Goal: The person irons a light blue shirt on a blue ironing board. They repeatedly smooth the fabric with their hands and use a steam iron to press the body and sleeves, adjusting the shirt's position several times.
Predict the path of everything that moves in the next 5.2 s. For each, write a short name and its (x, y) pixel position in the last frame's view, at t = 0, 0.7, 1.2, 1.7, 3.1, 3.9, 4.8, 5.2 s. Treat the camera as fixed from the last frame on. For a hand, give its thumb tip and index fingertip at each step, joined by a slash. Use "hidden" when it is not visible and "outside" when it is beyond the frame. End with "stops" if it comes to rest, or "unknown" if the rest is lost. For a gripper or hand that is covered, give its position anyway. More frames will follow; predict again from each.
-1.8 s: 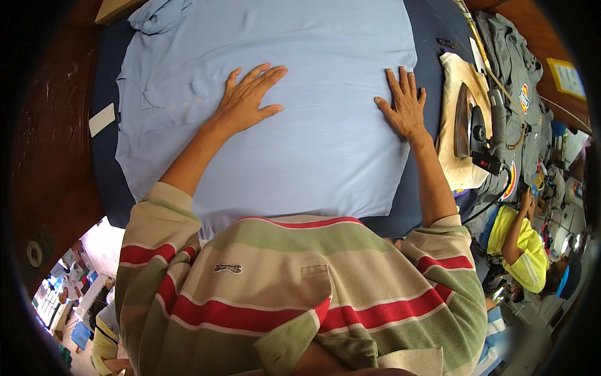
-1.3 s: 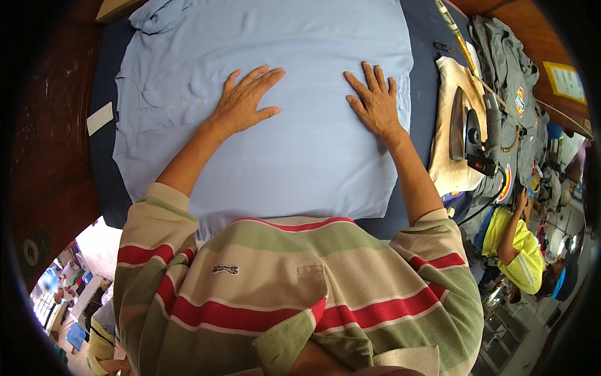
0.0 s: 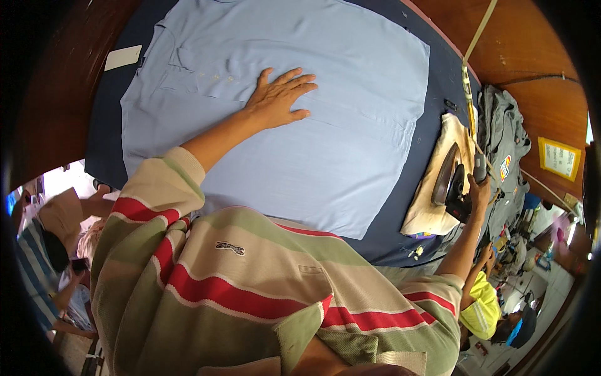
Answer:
steam iron: (460, 183) (341, 126) (312, 120) (277, 93) (279, 82) (273, 98) (267, 87) (264, 69)
left hand: (304, 113)/(312, 86) (298, 109)/(310, 81) (203, 67)/(208, 47) (206, 66)/(208, 44) (217, 59)/(217, 50) (215, 54)/(215, 42) (225, 92)/(226, 63) (225, 92)/(223, 53)
right hand: (470, 174)/(484, 171) (357, 119)/(359, 97) (325, 112)/(329, 92) (285, 69)/(293, 50) (271, 59)/(301, 52) (269, 88)/(294, 72) (257, 68)/(283, 57) (249, 61)/(265, 41)

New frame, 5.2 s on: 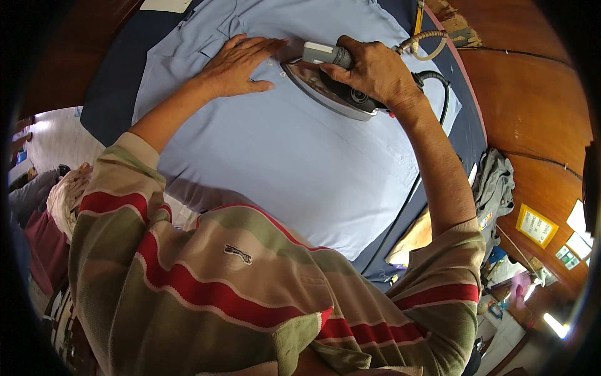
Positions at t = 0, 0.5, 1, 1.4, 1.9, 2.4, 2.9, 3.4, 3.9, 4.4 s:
steam iron: (336, 85) (343, 81) (334, 149) (397, 196) (410, 178) (380, 184) (387, 249) (442, 227) stops
light blue shirt: (293, 120) (293, 120) (293, 120) (293, 120) (293, 120) (293, 120) (293, 120) (293, 120) (321, 110) (320, 109)
left hand: (268, 83)/(284, 41) (265, 84)/(282, 52) (259, 81)/(276, 47) (252, 55)/(264, 29) (236, 39)/(246, 16) (238, 33)/(248, 11) (233, 34)/(244, 12) (233, 9)/outside (392, 161)/(403, 156) (389, 169)/(406, 154)
right hand: (321, 68)/(339, 52) (337, 60)/(355, 50) (326, 157)/(334, 130) (405, 186)/(417, 181) (419, 159)/(425, 160) (372, 162)/(384, 148) (400, 240)/(414, 226) (461, 213)/(472, 218) (413, 167)/(414, 171) (407, 169)/(416, 161)

